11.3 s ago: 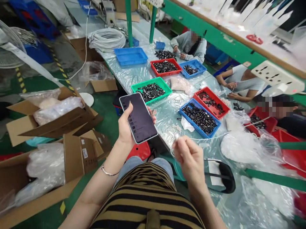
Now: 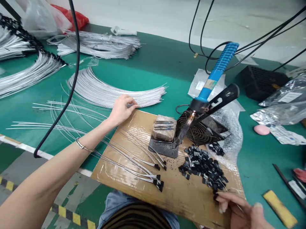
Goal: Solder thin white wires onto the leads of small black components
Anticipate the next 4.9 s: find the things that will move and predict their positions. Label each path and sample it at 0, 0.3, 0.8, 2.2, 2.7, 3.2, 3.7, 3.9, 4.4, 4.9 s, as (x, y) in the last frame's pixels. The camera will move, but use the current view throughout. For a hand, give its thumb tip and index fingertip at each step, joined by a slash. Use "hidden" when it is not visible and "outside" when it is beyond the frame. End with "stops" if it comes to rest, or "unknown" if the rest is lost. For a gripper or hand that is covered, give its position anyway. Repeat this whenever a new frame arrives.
small bunch of thin white wires: (106, 104) (103, 105) (102, 108) (115, 137) (116, 134) (130, 135) stops
piece of solder wire: (238, 205) (237, 205) (239, 209) (185, 183) (190, 191) (210, 189) (194, 179) (189, 179) (206, 183) (197, 181)
left hand: (138, 105)/(137, 107) (135, 106)/(134, 108) (135, 108)/(135, 110) (149, 164)/(145, 171) (170, 176)/(170, 183) (169, 161)/(166, 166) (169, 161)/(166, 167) (169, 164)/(167, 169) stops
right hand: (255, 204)/(221, 197) (255, 203)/(224, 195) (252, 205)/(227, 199) (172, 175)/(172, 184) (176, 177)/(172, 185) (204, 171)/(181, 171) (177, 163)/(175, 174) (177, 165)/(178, 179) (191, 162)/(184, 169) (178, 165)/(174, 161)

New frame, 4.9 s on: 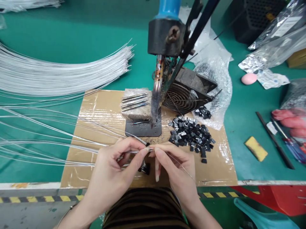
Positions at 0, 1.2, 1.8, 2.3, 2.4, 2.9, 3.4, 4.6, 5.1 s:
small bunch of thin white wires: (74, 135) (72, 136) (72, 139) (72, 139) (72, 139) (73, 140) (73, 139) (72, 141) (73, 142)
piece of solder wire: (179, 163) (177, 160) (178, 157) (178, 162) (178, 162) (178, 163) (181, 160) (175, 163) (189, 165)
left hand: (145, 152)/(145, 155) (145, 153)/(145, 155) (145, 151)/(146, 153) (144, 149)/(144, 151) (144, 149)/(144, 150) (145, 151)/(146, 152) (146, 153)/(148, 154) (146, 151)/(148, 151) (142, 149)/(143, 148)
right hand: (156, 150)/(150, 148) (157, 152)/(152, 154) (157, 148)/(153, 152) (158, 150)/(152, 148) (156, 151)/(151, 149) (155, 152)/(151, 152) (157, 151)/(155, 155) (157, 151)/(153, 151) (173, 142)/(170, 138)

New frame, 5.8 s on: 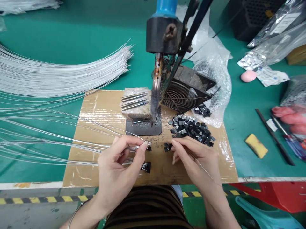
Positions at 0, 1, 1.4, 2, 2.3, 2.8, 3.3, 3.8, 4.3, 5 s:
small bunch of thin white wires: (74, 140) (79, 137) (79, 137) (81, 132) (80, 128) (77, 123) (76, 121) (74, 121) (71, 120) (70, 120)
piece of solder wire: (195, 160) (184, 158) (184, 159) (181, 157) (179, 155) (177, 151) (177, 149) (178, 151) stops
small black component: (173, 148) (155, 149) (154, 149) (156, 139) (155, 131) (153, 127) stops
left hand: (142, 146)/(142, 147) (149, 151)/(151, 155) (148, 150)/(150, 153) (148, 140)/(149, 144) (148, 134)/(148, 137) (147, 127)/(147, 130) stops
right hand: (172, 143)/(168, 145) (157, 146)/(156, 145) (157, 146)/(157, 146) (177, 145)/(170, 143) (167, 143)/(171, 151) (160, 138)/(166, 146) stops

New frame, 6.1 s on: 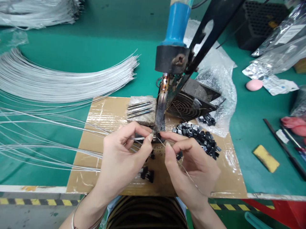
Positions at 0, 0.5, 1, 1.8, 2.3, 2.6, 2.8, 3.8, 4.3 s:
piece of solder wire: (180, 164) (179, 163) (179, 164) (178, 164) (178, 165) (178, 165) (178, 165) (177, 165) (194, 165)
left hand: (151, 137)/(152, 140) (150, 137)/(153, 140) (149, 137)/(152, 140) (149, 137)/(152, 140) (149, 137)/(151, 142) (149, 138)/(152, 142) (149, 138)/(151, 142) (149, 138)/(151, 143) (145, 142)/(149, 145)
right hand: (167, 148)/(169, 158) (165, 149)/(168, 156) (165, 148)/(168, 155) (164, 150)/(166, 155) (164, 149)/(166, 154) (164, 149)/(165, 154) (164, 149)/(165, 154) (164, 149)/(164, 154) (180, 142)/(181, 147)

